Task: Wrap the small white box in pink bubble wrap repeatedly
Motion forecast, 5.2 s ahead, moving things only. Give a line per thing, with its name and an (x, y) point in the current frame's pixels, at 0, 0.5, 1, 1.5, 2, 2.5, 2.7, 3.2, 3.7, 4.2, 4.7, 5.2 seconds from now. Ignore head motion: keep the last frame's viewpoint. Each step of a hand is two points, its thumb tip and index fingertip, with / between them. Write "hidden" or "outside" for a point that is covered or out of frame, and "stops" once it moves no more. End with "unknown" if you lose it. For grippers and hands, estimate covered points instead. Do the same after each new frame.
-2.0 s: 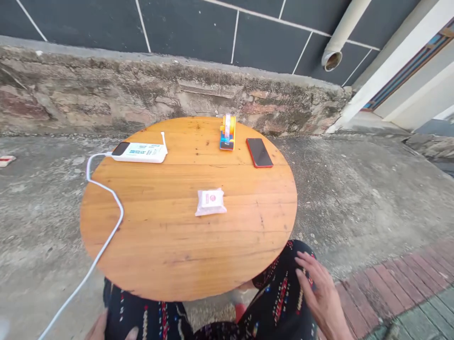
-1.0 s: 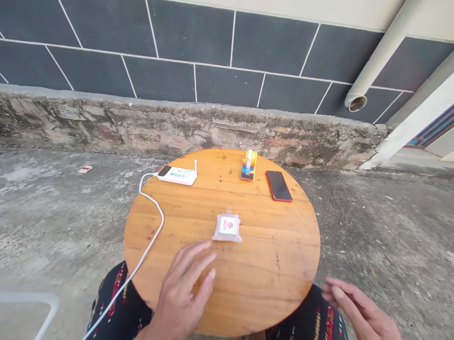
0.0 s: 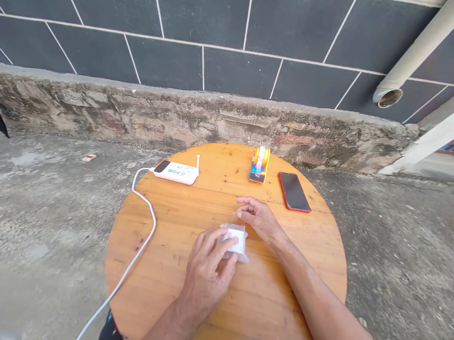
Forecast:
left hand: (228, 252)/(238, 242) (229, 250)/(238, 240) (228, 250)/(236, 237) (226, 252)/(234, 243) (225, 258)/(218, 223) (223, 253)/(218, 222) (219, 254)/(215, 224) (220, 251)/(218, 223) (220, 253)/(215, 224) (221, 252)/(218, 225) (220, 251)/(218, 226) (217, 256)/(215, 225)
right hand: (238, 213)/(237, 203) (239, 224)/(232, 212) (243, 244)/(222, 232) (252, 234)/(236, 215) (243, 263)/(246, 224) (240, 256)/(245, 221) (245, 258)/(250, 223) (242, 254)/(247, 225) stops

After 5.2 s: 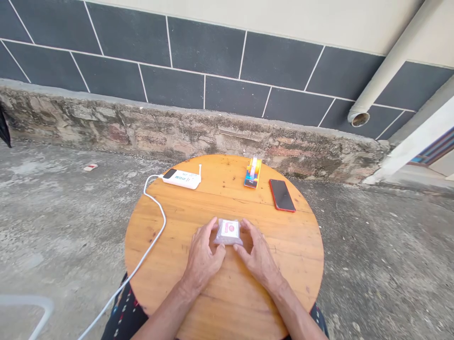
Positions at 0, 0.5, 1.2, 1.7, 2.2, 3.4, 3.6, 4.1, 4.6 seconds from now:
left hand: (218, 243)/(217, 219) (219, 241)/(219, 221) (225, 239)/(218, 219) (220, 233)/(215, 217) (214, 230)/(217, 217) (215, 229)/(221, 217) (211, 226)/(216, 214) (216, 229)/(221, 218) (211, 228)/(215, 226)
right hand: (239, 245)/(243, 221) (239, 243)/(242, 221) (228, 248)/(236, 220) (244, 237)/(251, 215) (243, 222)/(242, 213) (242, 226)/(240, 213) (257, 221)/(250, 211) (245, 226)/(240, 214) (251, 225)/(246, 221)

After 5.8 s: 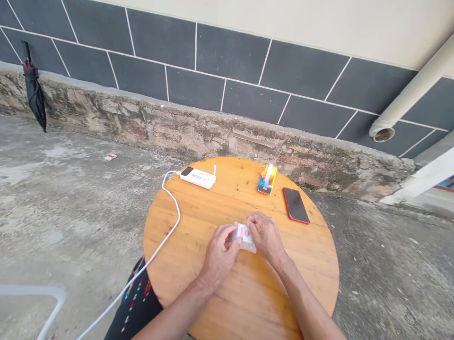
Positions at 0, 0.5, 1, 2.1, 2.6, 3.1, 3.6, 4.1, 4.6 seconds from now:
small white box: (243, 236) (245, 242) stops
pink bubble wrap sheet: (244, 238) (244, 239) (247, 237) (246, 235) (245, 236) (253, 239) (253, 239) (252, 240) (243, 234)
left hand: (239, 238)/(242, 228) (238, 245)/(238, 223) (236, 253)/(238, 221) (238, 242)/(245, 237) (242, 244)/(242, 233) (234, 237)/(237, 232) (242, 228)/(243, 223) (254, 224)/(254, 223) (228, 208)/(224, 213)
right hand: (251, 222)/(247, 228) (252, 216)/(251, 223) (259, 211)/(258, 217) (260, 195)/(258, 199) (247, 216)/(254, 217) (278, 233)/(277, 240) (275, 235)/(273, 242) (277, 236)/(273, 243) (278, 238)/(275, 243)

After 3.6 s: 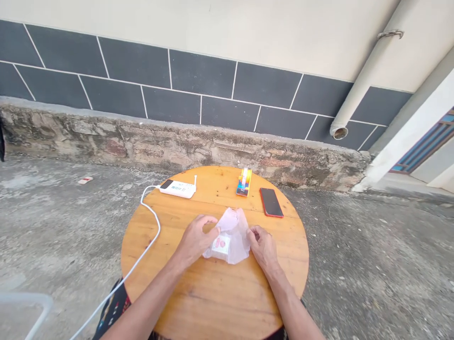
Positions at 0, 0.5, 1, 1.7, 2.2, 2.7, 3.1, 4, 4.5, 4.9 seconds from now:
pink bubble wrap sheet: (230, 237) (230, 239) (221, 235) (220, 234) (222, 232) (221, 231) (222, 232) (217, 252) stops
left hand: (217, 228)/(218, 224) (231, 224)/(230, 223) (206, 213)/(203, 218) (203, 213)/(204, 217) (199, 213)/(201, 218) (200, 209)/(201, 212) (206, 228)/(201, 233) (204, 245)/(204, 256) (203, 244)/(201, 255) (206, 244)/(201, 252)
right hand: (250, 230)/(249, 238) (251, 231)/(249, 238) (253, 232)/(251, 238) (250, 226)/(250, 230) (247, 214)/(251, 208) (253, 215)/(254, 212) (241, 231)/(239, 221) (241, 267)/(232, 273) (240, 290)/(244, 304) (229, 251)/(222, 227)

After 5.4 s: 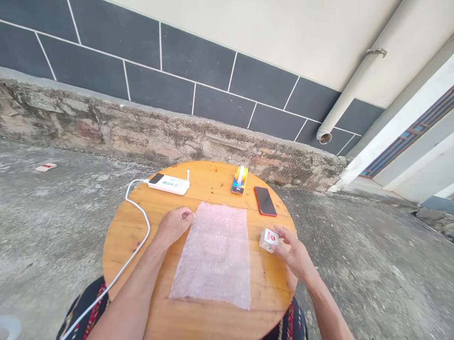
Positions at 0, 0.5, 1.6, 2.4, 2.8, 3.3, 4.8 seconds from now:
left hand: (196, 215)/(194, 222) (194, 223)/(191, 228) (193, 223)/(191, 228) (193, 223)/(191, 227) (192, 223)/(191, 227) (213, 252)/(220, 252) (208, 248)/(217, 240)
right hand: (274, 244)/(274, 227) (279, 246)/(275, 228) (246, 271)/(240, 255) (202, 292)/(196, 276) (219, 278)/(211, 261) (220, 279)/(211, 260) (231, 251)/(225, 237)

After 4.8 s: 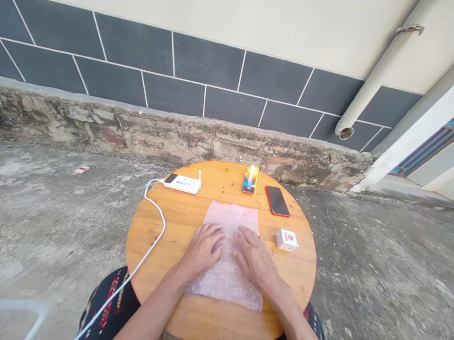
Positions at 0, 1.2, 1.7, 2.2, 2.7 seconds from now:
left hand: (219, 246)/(228, 238) (209, 239)/(217, 232) (213, 240)/(220, 236) (224, 238)/(232, 232) (216, 236)/(221, 225)
right hand: (242, 250)/(235, 236) (241, 237)/(238, 224) stops

